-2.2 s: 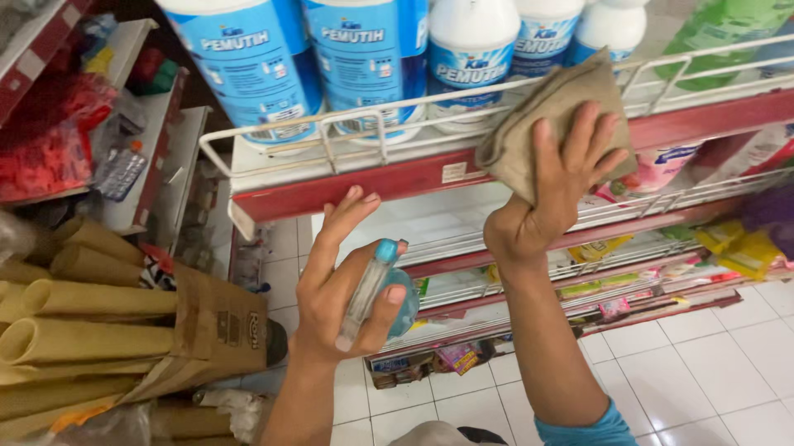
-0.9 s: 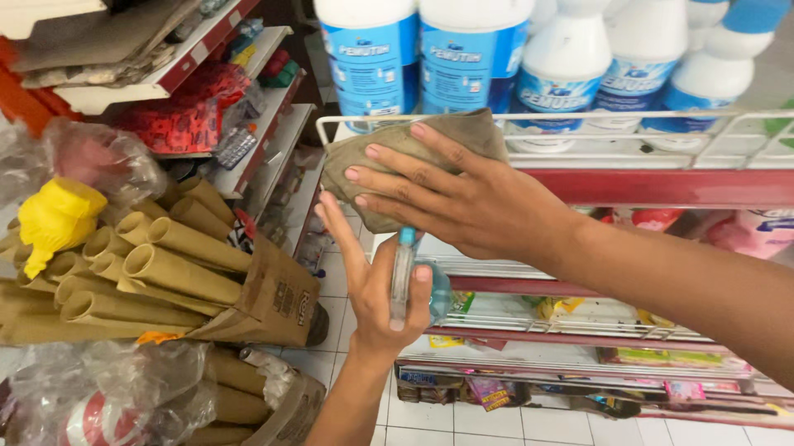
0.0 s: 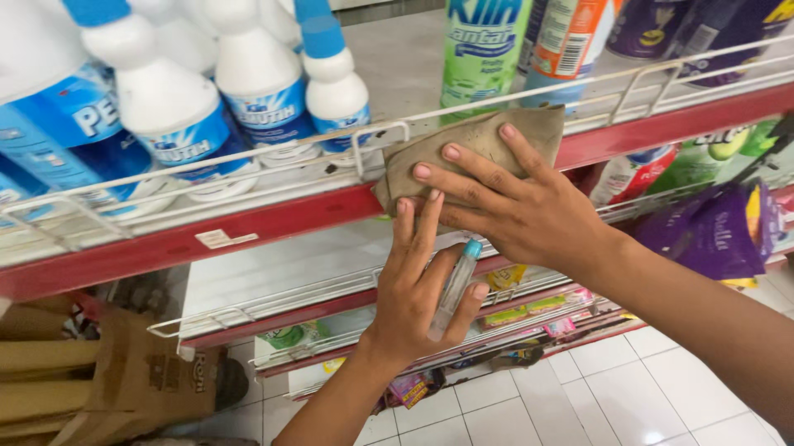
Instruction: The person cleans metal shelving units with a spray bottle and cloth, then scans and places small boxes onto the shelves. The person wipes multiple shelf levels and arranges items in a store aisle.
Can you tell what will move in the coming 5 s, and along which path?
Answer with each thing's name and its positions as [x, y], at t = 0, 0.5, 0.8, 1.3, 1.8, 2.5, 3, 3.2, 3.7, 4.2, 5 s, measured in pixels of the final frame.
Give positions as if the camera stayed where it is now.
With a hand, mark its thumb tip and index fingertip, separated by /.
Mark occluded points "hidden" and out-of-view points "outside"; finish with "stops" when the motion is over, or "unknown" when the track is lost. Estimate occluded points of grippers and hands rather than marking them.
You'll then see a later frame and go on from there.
blue spray bottle: [454, 291] [607, 278] [664, 319] [529, 397] [418, 413] [277, 401] [245, 353] [247, 319] [258, 275] [263, 267] [282, 242]
tan cleaning cloth: [469, 155] [663, 142] [715, 237] [603, 362] [488, 370] [305, 345] [258, 274] [288, 252] [325, 242] [326, 242] [357, 196]
left hand: [481, 282]/[462, 250] [654, 267]/[625, 243] [699, 316]/[687, 285] [558, 378]/[553, 363] [442, 378]/[448, 364] [273, 367]/[298, 344] [248, 301]/[266, 295] [262, 261]/[280, 265] [291, 210]/[307, 226] [308, 211]/[315, 232] [301, 204]/[316, 208]
right hand: [465, 227]/[419, 196] [641, 218]/[616, 173] [718, 269]/[728, 229] [612, 362]/[611, 356] [497, 363]/[499, 359] [298, 380]/[303, 341] [288, 315]/[249, 284] [308, 295]/[283, 260] [328, 273]/[322, 249] [332, 264]/[324, 254] [367, 234]/[353, 201]

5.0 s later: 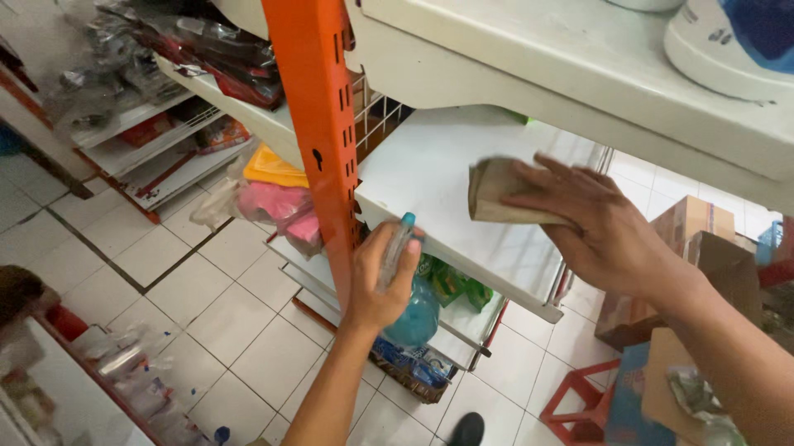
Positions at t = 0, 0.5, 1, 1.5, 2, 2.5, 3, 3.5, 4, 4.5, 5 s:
blue spray bottle: [409, 301] [417, 289] [411, 271] [422, 282] [429, 277] [418, 275] [444, 277] [473, 302] [478, 303] [474, 322] [438, 320]
tan cleaning cloth: [506, 192] [457, 210] [422, 181] [451, 133] [484, 140] [462, 190] [465, 135] [548, 160] [493, 192] [537, 176] [493, 248]
left hand: [417, 240]/[417, 238] [430, 258]/[424, 244] [414, 239]/[407, 227] [448, 258]/[441, 251] [452, 267]/[435, 256] [442, 262]/[426, 248] [473, 267]/[458, 264] [497, 299]/[489, 288] [477, 290]/[483, 275] [484, 309]/[484, 294] [426, 304]/[432, 283]
right hand: [550, 227]/[513, 199] [495, 237]/[444, 219] [460, 200]/[409, 187] [482, 147]/[447, 126] [500, 172]/[463, 160] [498, 210]/[458, 199] [481, 171]/[460, 158] [571, 168]/[533, 165] [531, 237]/[493, 203] [548, 212]/[538, 172] [524, 299]/[473, 249]

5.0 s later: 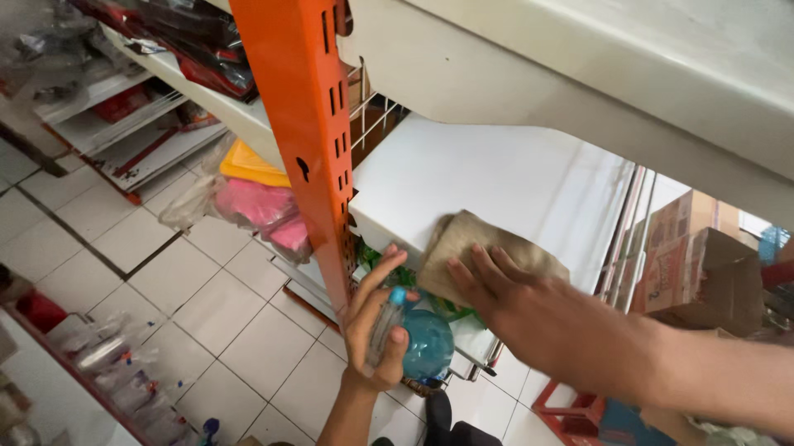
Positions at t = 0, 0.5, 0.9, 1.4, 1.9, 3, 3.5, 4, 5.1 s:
blue spray bottle: [416, 339] [396, 363] [416, 404] outside [457, 424] [454, 376] [406, 371] [413, 360] [389, 445]
tan cleaning cloth: [478, 256] [435, 230] [515, 316] [576, 263] [540, 238] [515, 241] [419, 269] [406, 255] [388, 310]
left hand: [399, 326]/[412, 296] [389, 330]/[396, 302] [418, 334]/[425, 318] [495, 334]/[475, 348] [466, 331]/[469, 329] [438, 346]/[439, 307] [376, 337]/[383, 301] [378, 305]/[379, 266] [351, 393]/[346, 329]
right hand: [513, 312]/[456, 257] [489, 255]/[405, 239] [565, 316]/[522, 307] [626, 277]/[595, 256] [544, 266]/[511, 238] [487, 276]/[505, 242] [440, 318]/[420, 294] [409, 298]/[391, 258] [391, 360]/[366, 316]

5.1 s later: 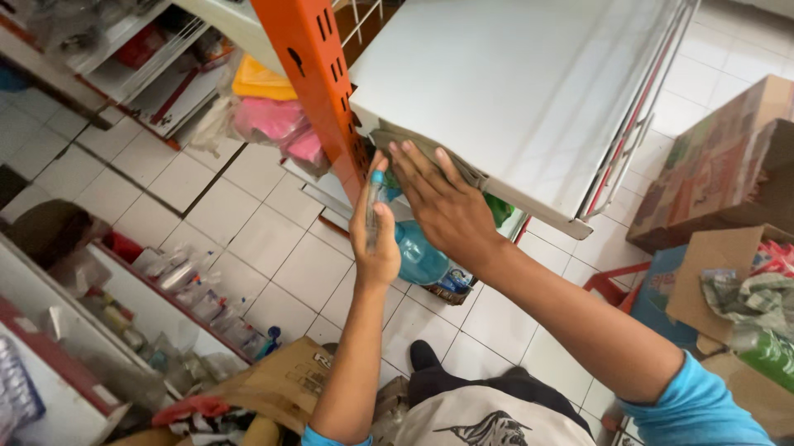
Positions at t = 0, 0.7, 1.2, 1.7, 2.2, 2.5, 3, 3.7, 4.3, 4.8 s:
blue spray bottle: [412, 248] [549, 334] [647, 423] [662, 430] [666, 439] [682, 445] [681, 437] stops
tan cleaning cloth: [422, 151] [562, 260] outside outside outside outside outside outside outside outside
green checkered cloth: [751, 300] [751, 300] [751, 300] [751, 300] [751, 300] [751, 300] [751, 300] [751, 300] [760, 341] [789, 347]
left hand: [382, 203]/[382, 162] [603, 327]/[598, 285] outside/[740, 420] outside/[754, 440] outside outside/[746, 438] outside outside [748, 362]/[770, 351] [793, 317]/[787, 304]
right hand: [423, 198]/[402, 155] [639, 302]/[627, 265] outside outside outside outside outside outside outside outside

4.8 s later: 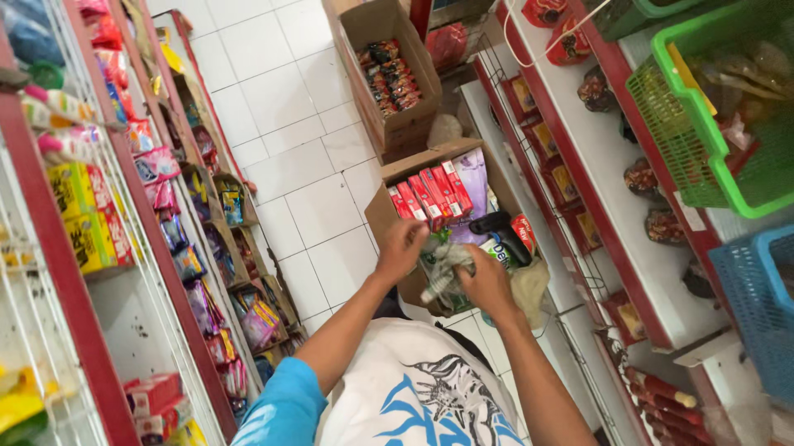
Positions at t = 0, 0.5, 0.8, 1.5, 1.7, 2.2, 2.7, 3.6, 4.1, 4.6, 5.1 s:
green checkered cloth: [447, 266] [436, 247] [437, 247] [466, 243] [478, 252] [504, 244] [542, 239] [450, 271] [496, 249] [502, 259] [474, 274]
small red and white box: [399, 203] [399, 203] [395, 200] [423, 230] [428, 235] [442, 247] [481, 275] [416, 213] [437, 259] [431, 232] [447, 250]
small red and white box: [412, 201] [412, 201] [406, 201] [436, 215] [466, 204] [457, 248] [471, 260] [433, 212] [448, 246] [442, 237] [462, 258]
left hand: [431, 237]/[423, 226] [420, 215]/[407, 194] [409, 212]/[398, 195] [434, 263]/[424, 230] [453, 271]/[453, 249] [467, 270]/[468, 250] [483, 273]/[488, 264] [417, 228]/[456, 231] [464, 266]/[449, 238] [451, 255]/[430, 229] [464, 273]/[445, 238]
right hand: [455, 266]/[457, 248] [439, 238]/[453, 231] [441, 237]/[454, 225] [460, 262]/[473, 244] [450, 292]/[450, 253] [509, 266]/[529, 231] [540, 259]/[557, 242] [464, 306]/[453, 273] [497, 263]/[509, 237] [505, 253]/[517, 226] [465, 254]/[485, 234]

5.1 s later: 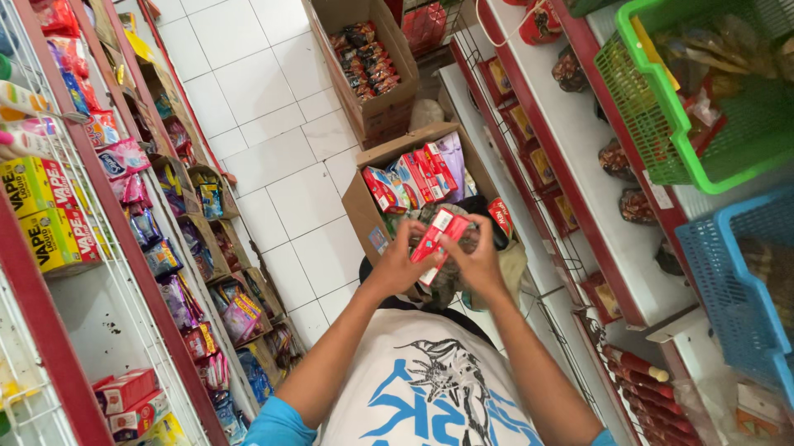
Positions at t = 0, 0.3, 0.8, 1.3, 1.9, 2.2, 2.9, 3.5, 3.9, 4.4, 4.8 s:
small red and white box: [431, 238] [423, 241] [441, 234] [444, 241] [433, 242] [444, 248] [433, 255] [424, 255] [384, 249] [362, 252] [367, 272]
small red and white box: [445, 245] [492, 223] [457, 236] [458, 243] [446, 248] [457, 254] [446, 259] [437, 257] [398, 250] [379, 248] [389, 268]
black barcode scanner: [478, 211] [478, 211] [478, 211] [493, 213] [527, 246] [515, 279] [508, 287] [481, 279] [456, 245] [410, 237] hidden
left hand: [443, 259]/[424, 225] [432, 243]/[408, 205] [464, 233]/[452, 209] [468, 239]/[449, 219] [457, 248]/[446, 219] [467, 263]/[454, 221] [454, 272]/[440, 231] [443, 269]/[431, 230] [406, 253]/[387, 226] [380, 243]/[377, 232] [378, 260]/[391, 245]
right hand: [445, 240]/[464, 220] [506, 222]/[530, 213] [458, 259]/[465, 261] [490, 241]/[509, 216] [502, 266]/[507, 251] [496, 295]/[498, 276] [495, 300]/[497, 272] [474, 291]/[477, 267] [454, 258]/[467, 241] [427, 251]/[434, 226] [405, 308]/[406, 233]

